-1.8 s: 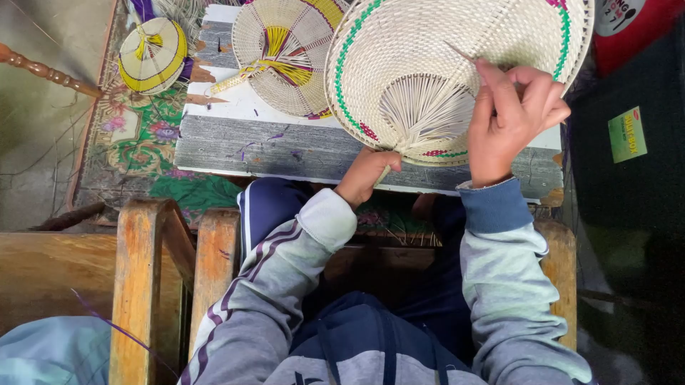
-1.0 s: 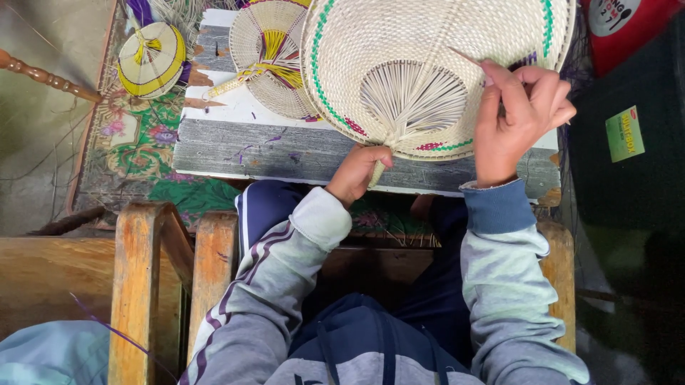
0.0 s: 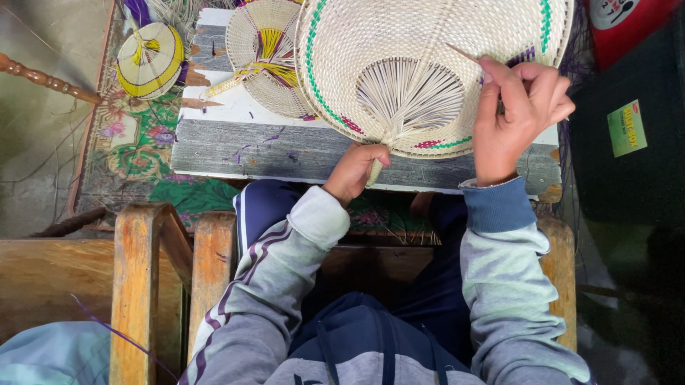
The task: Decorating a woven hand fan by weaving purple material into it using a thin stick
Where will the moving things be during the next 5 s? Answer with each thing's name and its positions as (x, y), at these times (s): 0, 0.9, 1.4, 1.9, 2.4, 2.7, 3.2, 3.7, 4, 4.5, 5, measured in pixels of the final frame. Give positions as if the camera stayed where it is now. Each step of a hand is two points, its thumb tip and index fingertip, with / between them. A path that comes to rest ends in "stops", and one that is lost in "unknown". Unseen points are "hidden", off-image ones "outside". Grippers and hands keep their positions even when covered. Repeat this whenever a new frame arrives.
woven hand fan with green border and purple motif: (431, 50) (432, 51) (430, 50) (440, 54) (444, 58) (442, 57) (414, 44) (406, 40) (395, 36) (396, 37) (373, 31)
thin wooden stick: (472, 58) (465, 61) (470, 58) (515, 36) (521, 32) (510, 36) (454, 54) (449, 49) (465, 49) (457, 44) (480, 40)
left hand: (388, 162)/(373, 163) (388, 162)/(375, 162) (387, 162)/(372, 163) (391, 167)/(373, 163) (392, 168)/(378, 166) (393, 168)/(378, 166) (384, 156)/(368, 158) (383, 154)/(365, 157) (381, 152)/(365, 153) (381, 152)/(364, 156) (373, 148)/(370, 153)
right hand: (493, 73)/(479, 61) (487, 79)/(472, 62) (495, 85)/(476, 60) (537, 76)/(530, 41) (541, 70)/(539, 38) (532, 72)/(524, 39) (485, 85)/(465, 52) (483, 90)/(464, 53) (499, 87)/(479, 50) (477, 86)/(467, 55) (493, 87)/(485, 53)

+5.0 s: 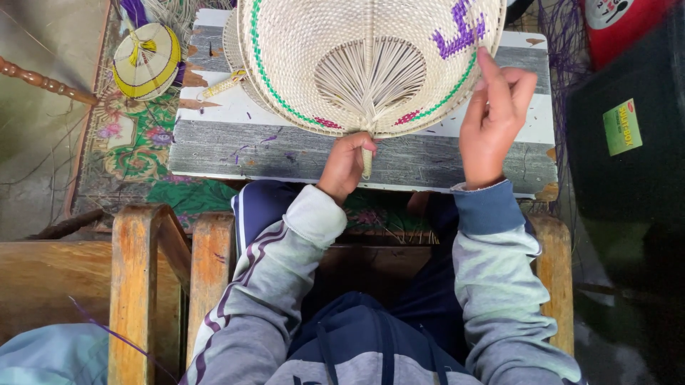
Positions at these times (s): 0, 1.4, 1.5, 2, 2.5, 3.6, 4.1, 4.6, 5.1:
woven hand fan with green border and purple motif: (370, 30) (372, 30) (369, 29) (353, 25) (352, 27) (351, 28) (353, 29) (354, 30) (358, 43)
thin wooden stick: (477, 38) (469, 39) (467, 39) (462, 44) (472, 41) (465, 43) (449, 50) (429, 60) (412, 88)
left hand: (372, 147)/(368, 151) (373, 147)/(367, 151) (372, 146)/(366, 149) (369, 143)/(354, 143) (369, 143)/(358, 142) (369, 144)/(355, 145) stops
right hand: (490, 85)/(482, 51) (481, 81)/(476, 51) (482, 82)/(474, 52) (483, 86)/(470, 55) (486, 81)/(478, 52) (477, 86)/(468, 55) (465, 89)/(454, 61) (451, 95)/(436, 68) (444, 109)/(421, 96)

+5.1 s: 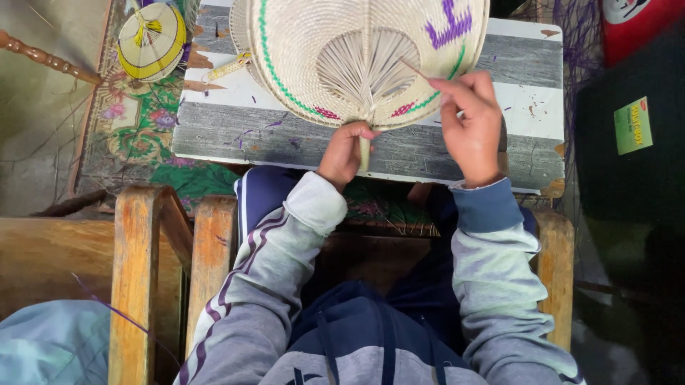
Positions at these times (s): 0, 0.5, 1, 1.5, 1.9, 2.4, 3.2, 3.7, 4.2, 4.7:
woven hand fan with green border and purple motif: (367, 26) (350, 131) (375, 146) (370, 141) (369, 136) (369, 139) (374, 144) (381, 149) stops
thin wooden stick: (422, 74) (471, 82) (473, 79) (494, 80) (483, 77) (473, 74) (481, 113) (491, 112) (485, 109) (485, 108)
left hand: (372, 137)/(361, 135) (363, 191)/(365, 187) (382, 259)/(364, 256) (410, 183)/(414, 150) (419, 151)/(421, 125) (425, 162)/(430, 134) (429, 178)/(437, 149) (438, 187)/(440, 151) stops
right hand: (453, 97)/(431, 82) (482, 104)/(472, 88) (488, 94)/(478, 90) (498, 96)/(496, 78) (488, 92)/(489, 66) (449, 98)/(446, 102) (458, 118)/(462, 119) (460, 121)/(468, 121) (455, 123)/(462, 121) (450, 126)/(459, 124)

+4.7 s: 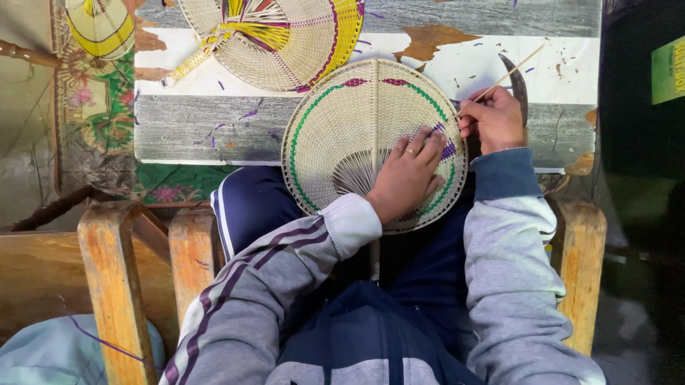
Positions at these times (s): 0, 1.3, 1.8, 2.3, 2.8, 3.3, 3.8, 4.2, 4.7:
thin wooden stick: (501, 79) (487, 82) (484, 83) (485, 81) (483, 83) (484, 82) (483, 80) (483, 79) (490, 76)
left hand: (442, 179)/(444, 140) (441, 180)/(443, 140) (443, 181)/(447, 138) (443, 180)/(444, 143) (442, 169)/(448, 131) (443, 168)/(448, 126) (440, 121)/(445, 92) (427, 138)/(433, 106) (429, 146)/(432, 104)
right hand: (458, 103)/(469, 100) (456, 109)/(468, 95) (456, 104)/(473, 97) (455, 104)/(473, 96) (456, 105)/(467, 94) (457, 101)/(467, 92) (456, 91)/(466, 84) (455, 92)/(468, 87) (454, 92)/(467, 91)

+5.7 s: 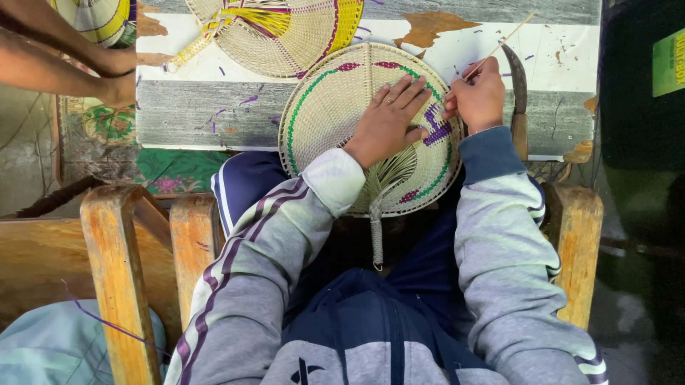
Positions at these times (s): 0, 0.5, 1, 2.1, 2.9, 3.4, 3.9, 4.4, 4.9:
left hand: (427, 133)/(430, 91) (427, 133)/(430, 91) (426, 131)/(431, 90) (431, 121)/(424, 86) (418, 84)/(416, 88) (421, 106)/(424, 94) (422, 119)/(424, 94) stops

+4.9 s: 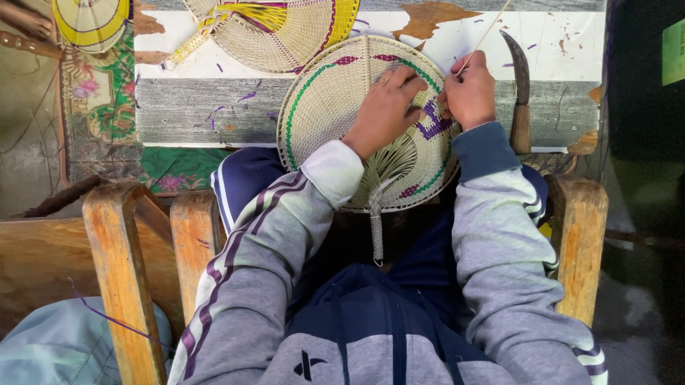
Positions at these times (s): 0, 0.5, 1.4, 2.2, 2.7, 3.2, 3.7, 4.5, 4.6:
thin wooden stick: (478, 46) (482, 47) (485, 49) (497, 44) (511, 39) (501, 42) (499, 46) (517, 29) (522, 25)
left hand: (423, 115)/(424, 88) (427, 106)/(431, 98) (406, 96)/(405, 103) (420, 101)/(414, 79) (431, 208)/(427, 212) (420, 118)/(431, 111) (408, 101)/(418, 92) (447, 124)/(444, 124) (447, 172)/(439, 171)
right hand: (453, 77)/(457, 71) (452, 79)/(455, 71) (454, 79)/(457, 72) (464, 68)/(469, 60) (491, 45)/(500, 40) (481, 45)/(490, 42) (479, 50)/(487, 47) (479, 43)/(483, 43) (481, 41)/(487, 41)

